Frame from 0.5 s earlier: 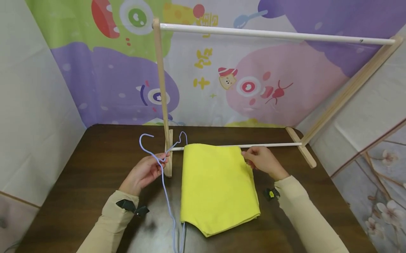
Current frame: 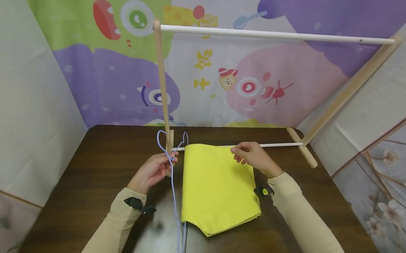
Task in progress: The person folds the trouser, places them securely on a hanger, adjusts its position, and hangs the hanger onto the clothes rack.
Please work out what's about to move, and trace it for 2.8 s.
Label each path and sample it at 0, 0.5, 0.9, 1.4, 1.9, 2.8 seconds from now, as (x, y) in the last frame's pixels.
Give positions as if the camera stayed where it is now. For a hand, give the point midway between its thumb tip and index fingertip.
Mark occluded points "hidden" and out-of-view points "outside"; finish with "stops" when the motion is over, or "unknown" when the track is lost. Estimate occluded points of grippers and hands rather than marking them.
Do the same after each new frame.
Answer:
light purple wire hanger: (172, 164) (182, 162) (186, 162) (188, 163) (190, 160) (216, 131)
folded yellow trousers: (218, 188) (218, 188) (218, 188) (218, 188) (221, 185) (229, 183)
left hand: (174, 153) (182, 153) (187, 153) (188, 152) (190, 148) (208, 125)
right hand: (228, 150) (213, 155) (199, 168) (182, 187) (184, 185) (212, 164)

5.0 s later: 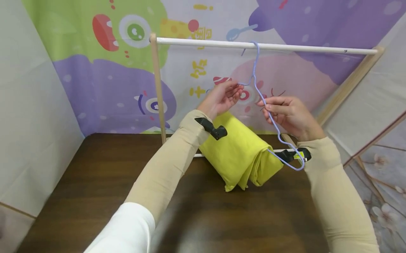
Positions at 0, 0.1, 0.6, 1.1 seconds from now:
right hand: (257, 107) (258, 108) (267, 118) (275, 120)

